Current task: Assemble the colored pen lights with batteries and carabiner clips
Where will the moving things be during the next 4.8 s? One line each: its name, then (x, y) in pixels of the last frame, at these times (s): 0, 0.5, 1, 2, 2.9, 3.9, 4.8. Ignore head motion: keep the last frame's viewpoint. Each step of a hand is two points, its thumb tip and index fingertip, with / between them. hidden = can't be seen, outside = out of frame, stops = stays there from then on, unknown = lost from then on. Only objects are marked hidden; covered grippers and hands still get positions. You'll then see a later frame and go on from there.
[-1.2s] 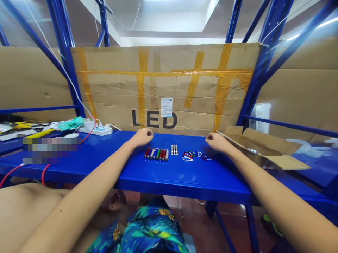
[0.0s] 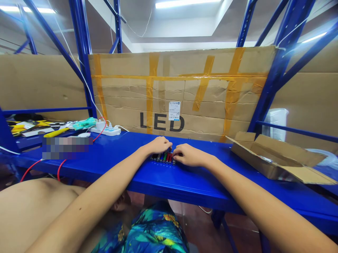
silver pen light: (174, 159) (181, 162) (199, 149) (195, 141) (194, 142) (192, 143) (189, 141)
left hand: (171, 145)/(171, 151) (174, 140)/(175, 144) (177, 153)/(179, 155) (178, 147)/(185, 149) (170, 146)/(175, 147) (164, 146)/(166, 146) (186, 139)/(186, 139)
right hand: (175, 157)/(174, 162) (180, 169)/(181, 169) (204, 153)/(198, 150) (197, 145)/(195, 144) (196, 146)/(194, 145) (194, 148)/(191, 146) (189, 144)/(188, 144)

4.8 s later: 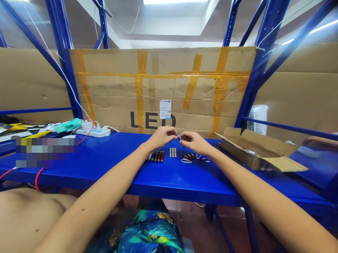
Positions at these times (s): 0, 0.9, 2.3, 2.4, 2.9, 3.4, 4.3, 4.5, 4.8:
left hand: (177, 137)/(177, 137) (155, 140)/(158, 141) (170, 133)/(173, 133) (161, 135)/(165, 137) (158, 146)/(160, 147) (180, 134)/(180, 135) (176, 137)/(180, 138) (175, 135)/(181, 136) (173, 137)/(182, 138)

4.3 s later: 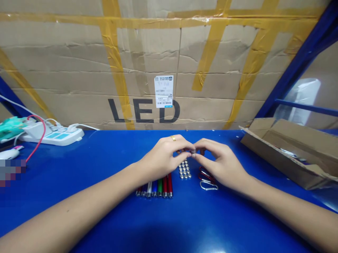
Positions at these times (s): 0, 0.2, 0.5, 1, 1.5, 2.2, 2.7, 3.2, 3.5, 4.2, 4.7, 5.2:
silver pen light: (194, 151) (195, 150) (197, 154) (199, 149) (198, 152) (195, 149) (190, 154) (195, 160) (194, 162) (195, 164) (194, 165) (195, 168)
small silver end cap: hidden hidden hidden hidden hidden hidden (183, 155) (185, 161) (185, 162) (184, 166) (185, 166) hidden
left hand: (191, 152)/(197, 152) (190, 150)/(200, 151) (186, 152)/(202, 153) (175, 154)/(204, 149) (174, 162)/(204, 154) (165, 158)/(164, 157) (182, 157)/(181, 155) (183, 164)/(183, 163) (184, 164)/(184, 165) (188, 167)/(185, 168) (186, 168)/(183, 168) (185, 168)/(184, 168)
right hand: (193, 154)/(192, 155) (196, 151)/(191, 151) (197, 154)/(193, 154) (199, 151)/(194, 151) (198, 154)/(191, 152) (197, 155)/(191, 154) (192, 158)/(181, 156) (193, 162)/(193, 163) (193, 165)/(192, 166) (193, 167)/(195, 168) (191, 168)/(191, 170) (188, 174)/(191, 171)

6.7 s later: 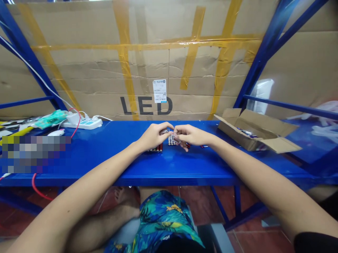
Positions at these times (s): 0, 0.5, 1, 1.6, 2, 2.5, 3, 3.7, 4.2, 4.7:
silver pen light: (170, 133) (167, 132) (167, 132) (167, 133) (168, 133) (167, 135) (165, 126) (174, 128) stops
silver carabiner clip: (176, 135) (174, 131) (175, 132) (174, 132) (173, 132) (174, 132) (177, 126) hidden hidden hidden
left hand: (172, 133)/(173, 132) (171, 133)/(170, 134) (171, 132)/(169, 135) (169, 134)/(169, 134) (169, 134)/(170, 134) (170, 135)/(171, 134) (164, 128)/(163, 126) (160, 114)/(162, 117) (143, 105)/(159, 113) (147, 107)/(160, 114)
right hand: (175, 138)/(177, 139) (172, 132)/(176, 132) (173, 131)/(177, 132) (174, 132)/(176, 133) (173, 133)/(175, 136) (174, 134)/(175, 136) (179, 126)/(177, 127) (175, 130)/(173, 129) (176, 131)/(176, 131) (176, 130)/(176, 131)

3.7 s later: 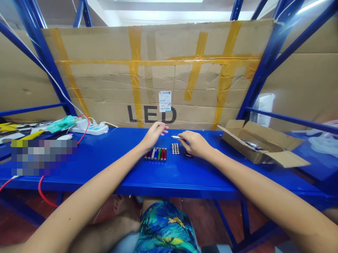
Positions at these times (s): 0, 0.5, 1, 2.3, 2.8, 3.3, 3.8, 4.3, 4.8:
left hand: (165, 123)/(167, 126) (150, 115)/(165, 123) (153, 117)/(165, 124) stops

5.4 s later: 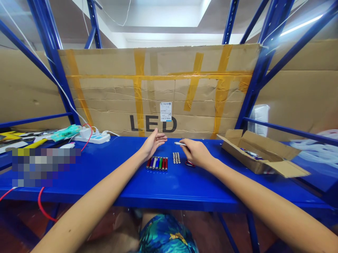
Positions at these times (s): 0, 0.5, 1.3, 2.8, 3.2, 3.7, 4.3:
silver pen light: (180, 144) (178, 142) (176, 150) stops
red pen light: (166, 164) (166, 164) (166, 164) (166, 164) (168, 166) (172, 173) (191, 151)
left hand: (157, 127)/(166, 134) (177, 143)/(177, 142) (171, 150)/(173, 150) (167, 156)/(168, 157) (168, 154)/(167, 155) (169, 153)/(165, 155) (174, 159)/(175, 161)
right hand: (182, 146)/(179, 144) (178, 142)/(174, 142) (181, 150)/(179, 151) (174, 164)/(167, 166) (175, 166)/(168, 171) (170, 175)/(174, 177) (195, 157)/(189, 149)

